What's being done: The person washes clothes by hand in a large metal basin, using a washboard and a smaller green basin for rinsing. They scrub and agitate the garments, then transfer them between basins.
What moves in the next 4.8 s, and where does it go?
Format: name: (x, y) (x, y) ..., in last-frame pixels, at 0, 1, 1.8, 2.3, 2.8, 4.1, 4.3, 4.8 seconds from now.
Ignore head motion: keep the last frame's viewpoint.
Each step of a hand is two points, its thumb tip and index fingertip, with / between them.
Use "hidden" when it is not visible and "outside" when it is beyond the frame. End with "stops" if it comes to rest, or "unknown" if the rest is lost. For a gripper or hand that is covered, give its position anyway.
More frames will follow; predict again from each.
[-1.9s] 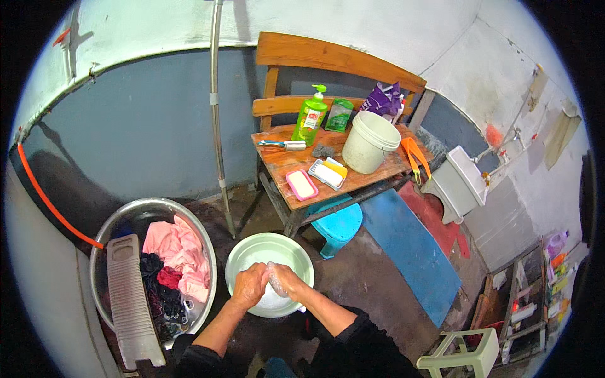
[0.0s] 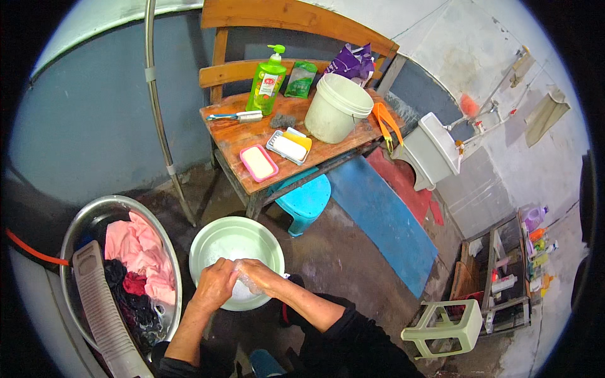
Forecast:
small sudsy white cloth: (242, 275) (228, 261) (246, 269) (259, 291) (256, 281) (243, 258) (236, 262) (240, 262)
left hand: (237, 273)/(232, 270) (224, 257)/(226, 267) (232, 271)/(230, 261) (229, 290)/(223, 276) (253, 283)/(253, 282) (243, 260)/(235, 254) (232, 262)/(228, 262) (236, 263)/(231, 261)
right hand: (237, 261)/(235, 273) (230, 260)/(231, 270) (241, 263)/(241, 270) (261, 296)/(259, 291) (254, 286)/(252, 285) (243, 254)/(241, 251) (236, 255)/(234, 256) (238, 252)/(235, 255)

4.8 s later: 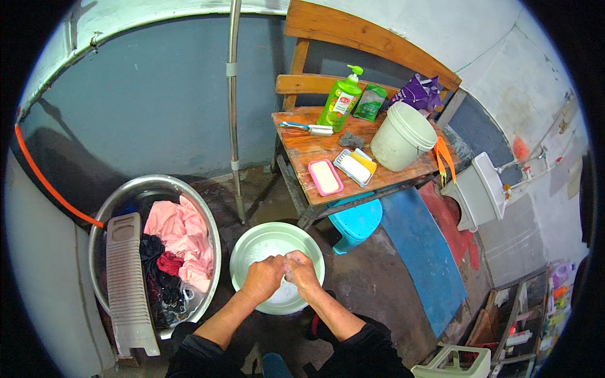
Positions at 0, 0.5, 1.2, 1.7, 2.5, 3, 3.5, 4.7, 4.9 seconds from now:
small sudsy white cloth: (287, 267) (289, 272) (290, 269) (290, 267) (290, 273) (291, 278) (298, 284) (277, 309) (279, 301)
left hand: (284, 268)/(279, 265) (283, 273)/(286, 259) (287, 262)/(280, 263) (285, 259)/(285, 256) (288, 257)/(282, 262) (282, 266)/(274, 270) (267, 281)/(268, 271) (268, 309)/(270, 306) (273, 304)/(275, 298)
right hand: (288, 257)/(284, 260) (287, 265)/(282, 262) (291, 257)/(281, 261) (292, 257)/(284, 261) (292, 260)/(282, 263) (290, 268)/(285, 270) (295, 284)/(295, 283) (279, 304)/(277, 303) (278, 296)/(276, 294)

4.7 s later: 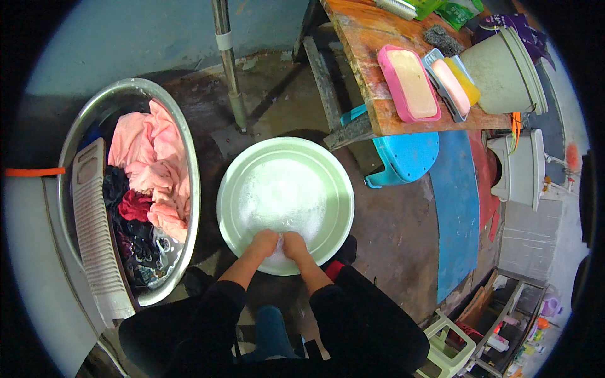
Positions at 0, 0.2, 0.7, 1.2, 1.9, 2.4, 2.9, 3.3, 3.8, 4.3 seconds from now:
small sudsy white cloth: (280, 246) (283, 237) (303, 222) (311, 233) (311, 229) (323, 233) (288, 245) (286, 239) (310, 192) (281, 233)
left hand: (269, 245)/(270, 241) (276, 241)/(278, 233) (288, 223)/(292, 212) (301, 235)/(304, 228) (311, 226)/(310, 218) (319, 230)/(318, 224) (282, 244)/(284, 238) (283, 231)/(278, 228) (264, 187)/(275, 171) (268, 227)/(272, 220)
right hand: (283, 240)/(280, 238) (283, 232)/(280, 228) (297, 214)/(291, 207) (314, 222)/(307, 212) (318, 220)/(313, 217) (322, 223)/(316, 220) (288, 234)/(282, 235) (289, 230)/(287, 235) (310, 196)/(305, 188) (292, 233)/(291, 224)

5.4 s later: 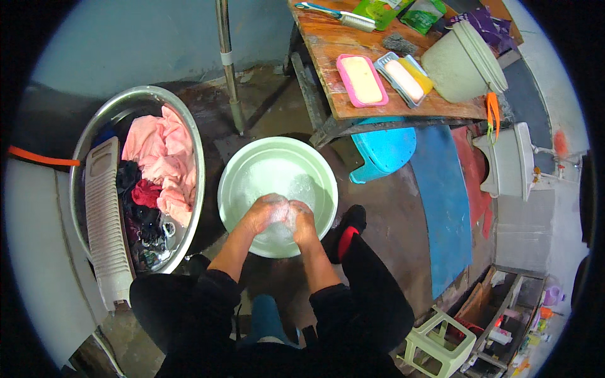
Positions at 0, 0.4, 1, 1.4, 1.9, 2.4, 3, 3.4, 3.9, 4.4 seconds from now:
small sudsy white cloth: (282, 214) (283, 197) (287, 202) (288, 204) (286, 198) (300, 198) (295, 198) (298, 204) (306, 205) (301, 205)
left hand: (280, 203)/(284, 200) (284, 179)/(294, 187) (286, 200)/(293, 191) (287, 196)/(291, 190) (289, 192)/(292, 186) (300, 197)/(301, 188) (296, 198)/(300, 186) (298, 201)/(302, 191) (301, 197)/(301, 191) (296, 196)/(295, 191)
right hand: (289, 202)/(286, 200) (290, 202)/(294, 193) (295, 203)/(295, 196) (298, 201)/(300, 195) (297, 197)/(290, 192) (307, 188)/(301, 187) (302, 189)/(297, 188) (308, 189)/(299, 192) (314, 181)/(299, 182) (308, 189)/(295, 188)

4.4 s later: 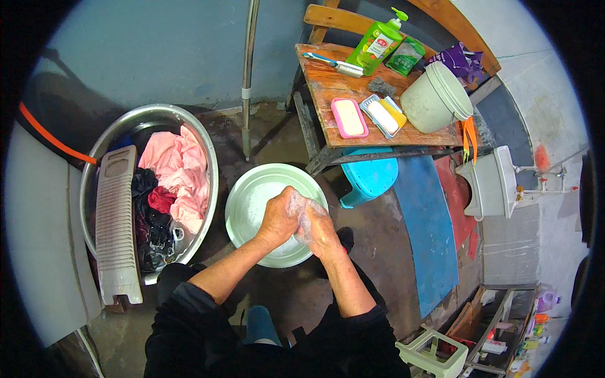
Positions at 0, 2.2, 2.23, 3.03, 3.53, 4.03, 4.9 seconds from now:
small sudsy white cloth: (301, 215) (304, 215) (305, 215) (292, 213) (290, 214) (302, 218) (276, 241)
left hand: (297, 207)/(297, 202) (301, 210)/(304, 202) (301, 209)/(304, 203) (290, 194)/(299, 199) (289, 194)/(300, 200) (301, 216)/(305, 211) (274, 240)/(271, 241)
right hand: (307, 202)/(296, 201) (310, 207)/(306, 207) (310, 207)/(305, 207) (295, 220)/(297, 215) (297, 218)/(298, 215) (306, 204)/(303, 209) (278, 243)/(279, 240)

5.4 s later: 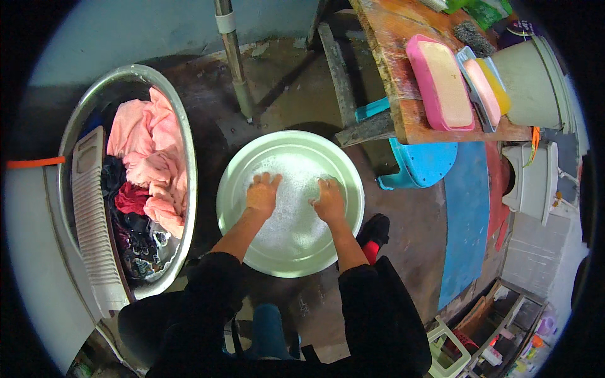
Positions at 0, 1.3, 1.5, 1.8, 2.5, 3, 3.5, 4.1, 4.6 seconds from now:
small sudsy white cloth: (320, 192) (288, 243) (293, 238) (309, 232) (296, 233) (287, 234) (281, 246) (286, 248) (290, 243)
left hand: (269, 193)/(277, 181) (282, 241)/(283, 240) (289, 235)/(293, 229) (296, 234)/(299, 227) (271, 195)/(274, 182) (275, 226)/(279, 223) (271, 243)/(272, 243) (273, 252)/(275, 250) (272, 250)/(275, 247)
right hand: (311, 201)/(318, 183) (293, 243)/(293, 240) (298, 234)/(297, 228) (306, 228)/(305, 220) (307, 196)/(307, 181) (296, 227)/(294, 224) (290, 246)/(286, 243) (290, 250)/(286, 246) (289, 237)/(287, 235)

